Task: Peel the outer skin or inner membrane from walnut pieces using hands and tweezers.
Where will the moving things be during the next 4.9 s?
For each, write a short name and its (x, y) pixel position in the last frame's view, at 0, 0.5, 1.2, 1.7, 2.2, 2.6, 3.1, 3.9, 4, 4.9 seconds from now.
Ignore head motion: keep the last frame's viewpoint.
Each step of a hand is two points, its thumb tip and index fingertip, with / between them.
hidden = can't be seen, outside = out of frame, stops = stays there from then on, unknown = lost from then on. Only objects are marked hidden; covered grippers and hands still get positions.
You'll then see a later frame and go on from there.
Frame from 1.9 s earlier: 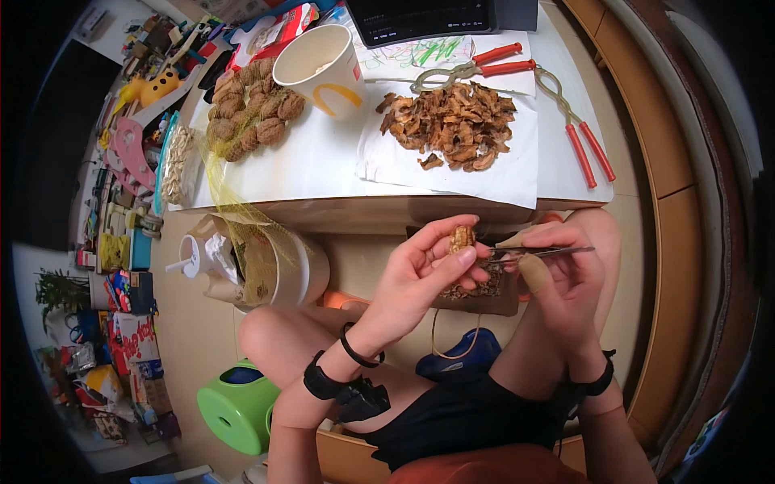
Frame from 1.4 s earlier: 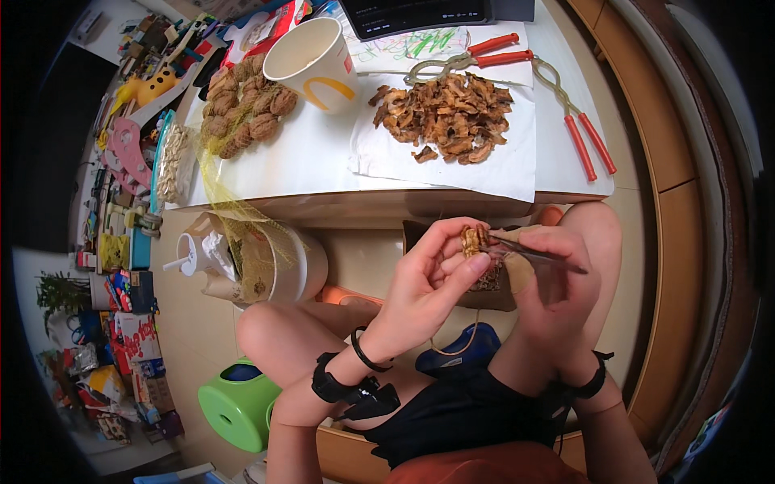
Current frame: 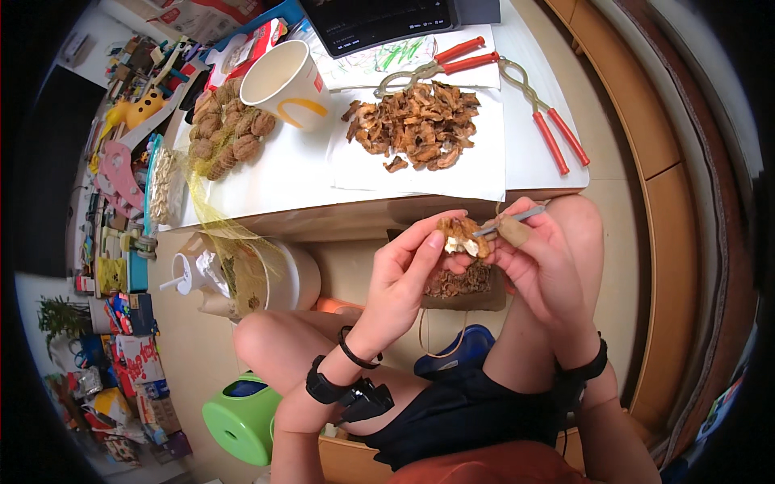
metal tweezers: (510, 220) (514, 215) (522, 228) (539, 255) (532, 237) (527, 235) (519, 237) (514, 231) (516, 231) (510, 249)
partly peeled walnut kernel piece: (473, 243) (477, 233) (481, 243) (477, 254) (474, 250) (465, 249) (465, 259) (461, 263) (456, 258) (454, 256)
brown walnut kernel piece with white patch: (453, 236) (366, 162) stops
left hand: (439, 235)/(460, 216) (353, 159)/(353, 158) (486, 270)/(484, 209) (479, 279)/(486, 219) (475, 271)/(478, 222) (467, 268)/(468, 224) (466, 278)/(470, 233) (449, 277)/(467, 237) (446, 271)/(463, 232) (442, 260)/(460, 230)
right hand: (510, 221)/(507, 218) (513, 216)/(511, 215) (524, 231)/(516, 227) (525, 267)/(522, 247) (516, 245)/(517, 233) (516, 243)/(518, 232) (507, 242)/(509, 234) (519, 229)/(513, 228) (517, 232)/(513, 231) (493, 257)/(496, 243)

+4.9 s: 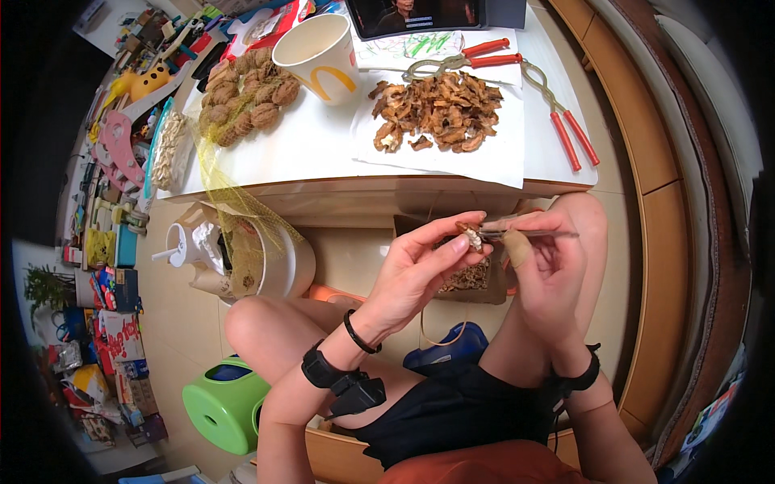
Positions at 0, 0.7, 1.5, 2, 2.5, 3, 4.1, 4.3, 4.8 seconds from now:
metal tweezers: (528, 234) (535, 224) (519, 228) (523, 241) (507, 255) (521, 269) (513, 260) (533, 254) (526, 249)
partly peeled walnut kernel piece: (472, 237) (467, 234) (447, 247) (465, 244) (470, 250) (472, 253) (473, 248) (472, 242) (472, 237)
left hand: (462, 239)/(478, 213) (446, 220)/(468, 213) (461, 254)/(466, 228) (453, 242)/(473, 217) (455, 246)/(480, 221) (457, 249)/(481, 226) (465, 255)/(481, 229) (467, 250)/(481, 225) (468, 248)/(470, 230)
right hand: (511, 240)/(515, 227) (520, 229)/(526, 212) (510, 241)/(506, 224) (511, 251)/(509, 231) (511, 264)/(508, 247) (514, 269)/(511, 254) (513, 264)/(509, 255) (517, 263)/(521, 242) (513, 264)/(518, 233)

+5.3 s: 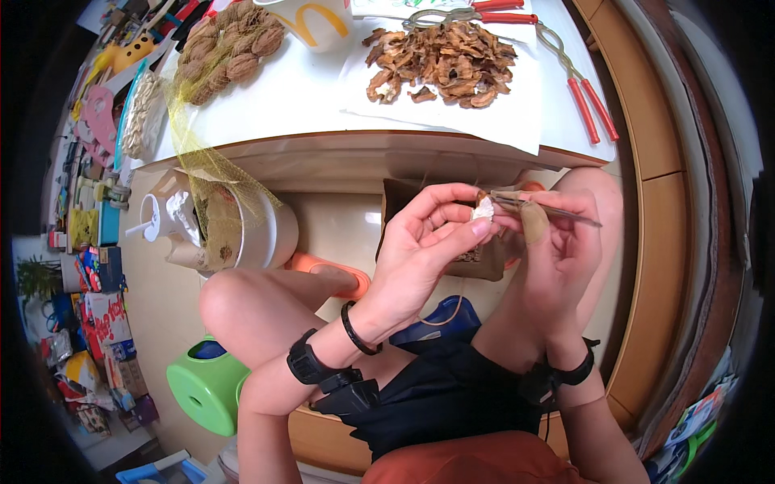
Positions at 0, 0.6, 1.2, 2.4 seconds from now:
metal tweezers: (545, 211) (548, 209) (553, 222) (564, 219)
partly peeled walnut kernel piece: (483, 208) (484, 211) (478, 207) (469, 199)
left hand: (480, 223)/(477, 193) (470, 214)/(483, 192) (467, 213)/(487, 196) (459, 205)/(473, 177)
right hand: (528, 216)/(536, 198) (526, 213)/(533, 202) (533, 231)/(541, 211) (547, 226)/(558, 208)

